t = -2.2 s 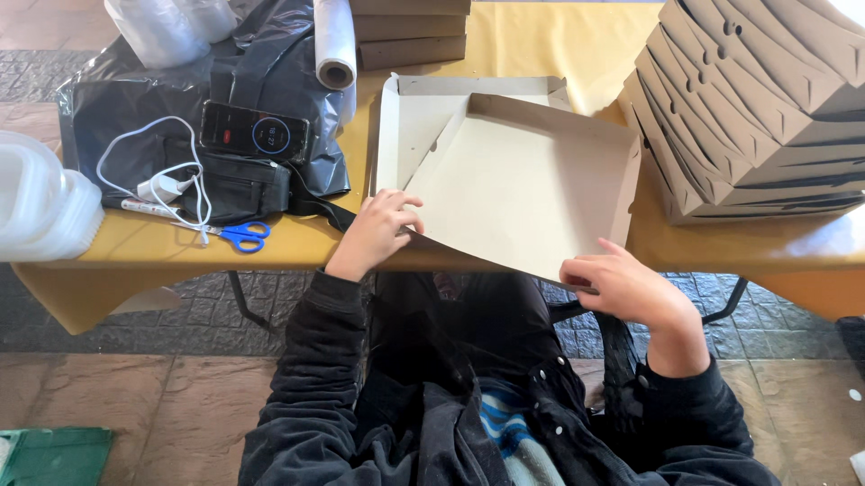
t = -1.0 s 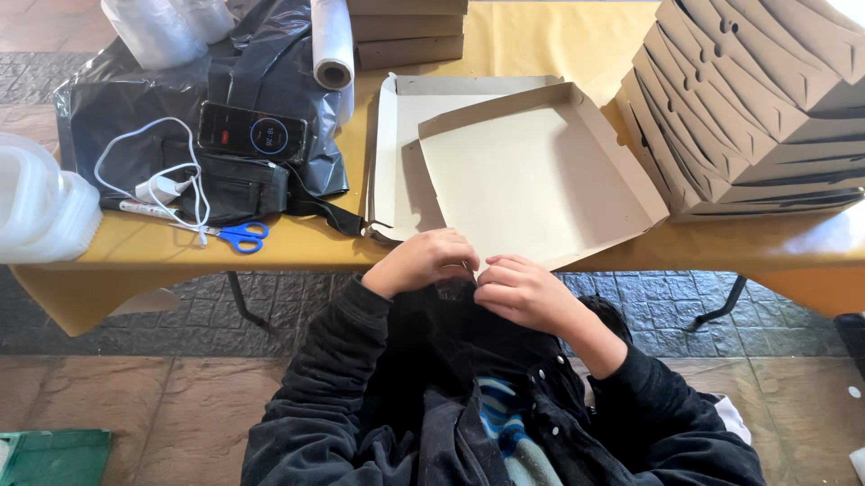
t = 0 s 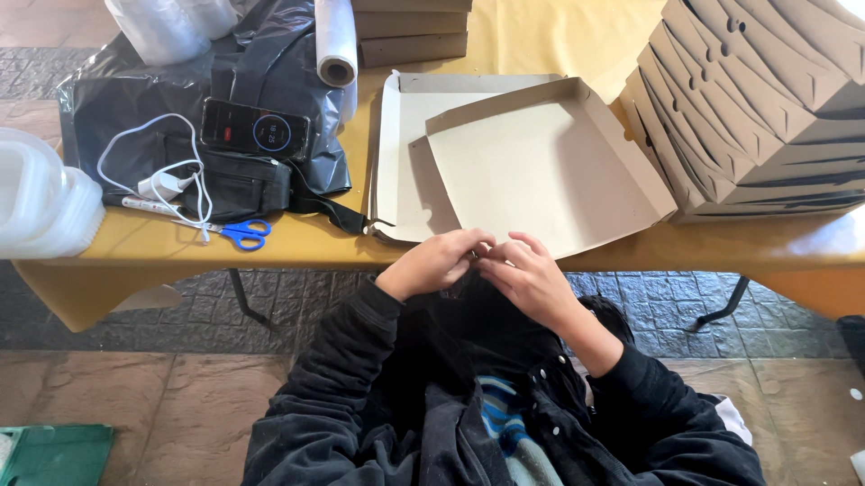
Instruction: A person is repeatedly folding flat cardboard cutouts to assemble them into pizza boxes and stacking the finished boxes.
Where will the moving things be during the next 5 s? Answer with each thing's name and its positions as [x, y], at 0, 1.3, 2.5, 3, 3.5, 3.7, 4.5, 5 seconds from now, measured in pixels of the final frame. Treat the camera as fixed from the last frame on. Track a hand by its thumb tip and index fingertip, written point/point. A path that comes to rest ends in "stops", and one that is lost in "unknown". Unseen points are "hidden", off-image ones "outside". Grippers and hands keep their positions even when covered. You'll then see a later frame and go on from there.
brown cardboard pizza box tray: [545, 170] [507, 162] [846, 65] outside outside outside outside outside
left hand: [465, 259]/[495, 245] [449, 252]/[447, 237] [681, 111]/[689, 98] [847, 64]/outside [859, 39]/outside [844, 69]/outside [590, 183]/[603, 166] [448, 250]/[450, 228]
right hand: [480, 273]/[478, 260] [606, 232]/[610, 222] outside outside outside outside outside [610, 209]/[602, 190]

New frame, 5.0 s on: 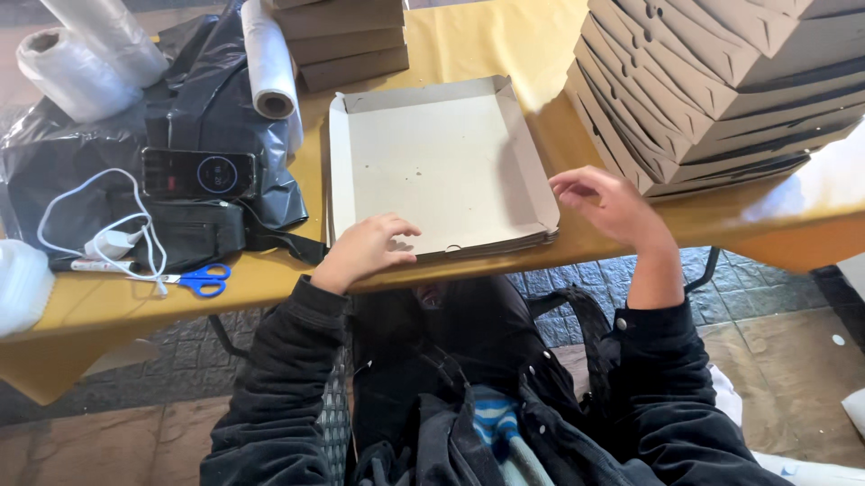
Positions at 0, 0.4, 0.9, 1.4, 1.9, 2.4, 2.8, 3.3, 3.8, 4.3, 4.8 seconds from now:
brown cardboard pizza box tray with specks: [435, 167] [434, 164] [433, 163] [430, 163] [433, 165] [431, 164] [434, 159] [434, 161] [428, 162] [433, 160] [446, 147]
left hand: [416, 260]/[416, 238] [394, 237]/[403, 235] [406, 241]/[419, 225] [437, 238]/[430, 238] [474, 238]/[469, 230] [523, 226]/[518, 225] [516, 209]/[513, 208] [515, 209]/[516, 197] [517, 214]/[521, 191] [481, 228]/[487, 211] [390, 249]/[391, 238]
right hand: [564, 199]/[554, 182] [558, 212]/[547, 201] [556, 222]/[549, 214] [542, 232]/[543, 199] [554, 231]/[539, 189] [541, 234]/[535, 190] [548, 232]/[548, 179] [551, 192]/[552, 190] [531, 203]/[537, 196] [536, 202]/[538, 201] [566, 182]/[567, 179]

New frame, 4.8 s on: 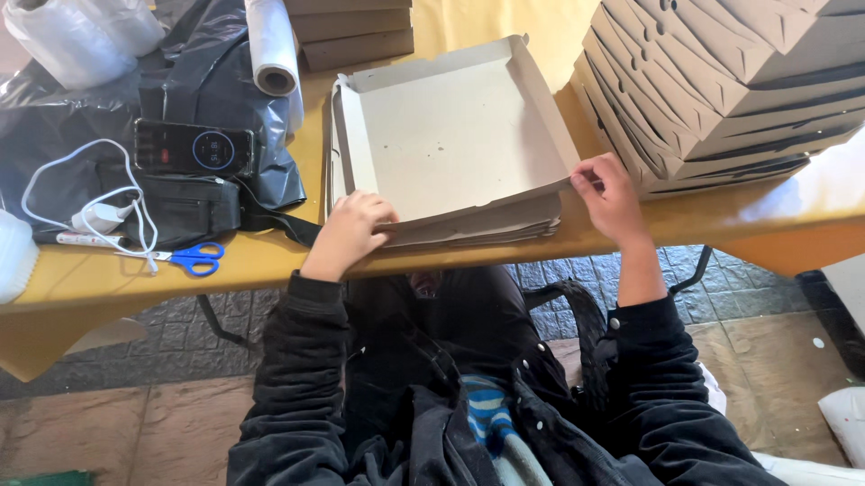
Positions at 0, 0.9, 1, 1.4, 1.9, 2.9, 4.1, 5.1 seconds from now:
brown cardboard pizza box tray with specks: [453, 135] [436, 164] [436, 162] [437, 157] [438, 154] [459, 167] [467, 159] [466, 157]
left hand: [390, 237]/[392, 226] [456, 276]/[472, 263] [455, 275]/[476, 254] [454, 274]/[482, 231] [444, 269]/[478, 225] [369, 252]/[374, 252] [446, 268]/[463, 254] [442, 252]/[440, 250]
right hand: [571, 176]/[572, 174] [545, 205]/[538, 168] [524, 215]/[513, 192] [465, 281]/[458, 271] [458, 270]/[454, 261] [554, 246]/[553, 237] [451, 273]/[448, 264] [460, 283]/[459, 272]

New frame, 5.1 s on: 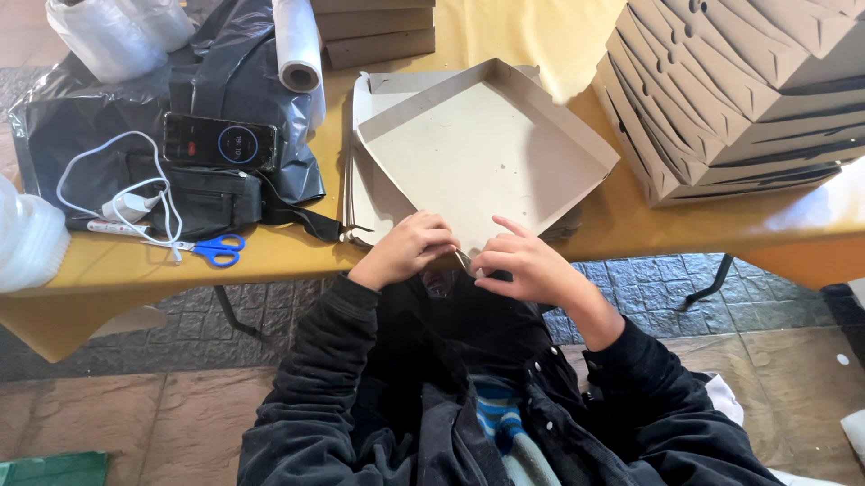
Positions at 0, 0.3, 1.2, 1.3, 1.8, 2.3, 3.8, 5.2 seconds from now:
left hand: [456, 251]/[454, 249] [461, 255]/[459, 253] [398, 225]/[401, 224] [387, 224]/[390, 223] [431, 257]/[427, 253] [459, 269]/[464, 267] [469, 257]/[464, 254] [463, 262]/[459, 249]
right hand: [474, 283]/[473, 272] [465, 267]/[466, 257] [518, 273]/[513, 262] [538, 270]/[532, 259] [579, 233]/[572, 214] [500, 259]/[494, 241] [481, 279]/[473, 267] [558, 205]/[555, 204]

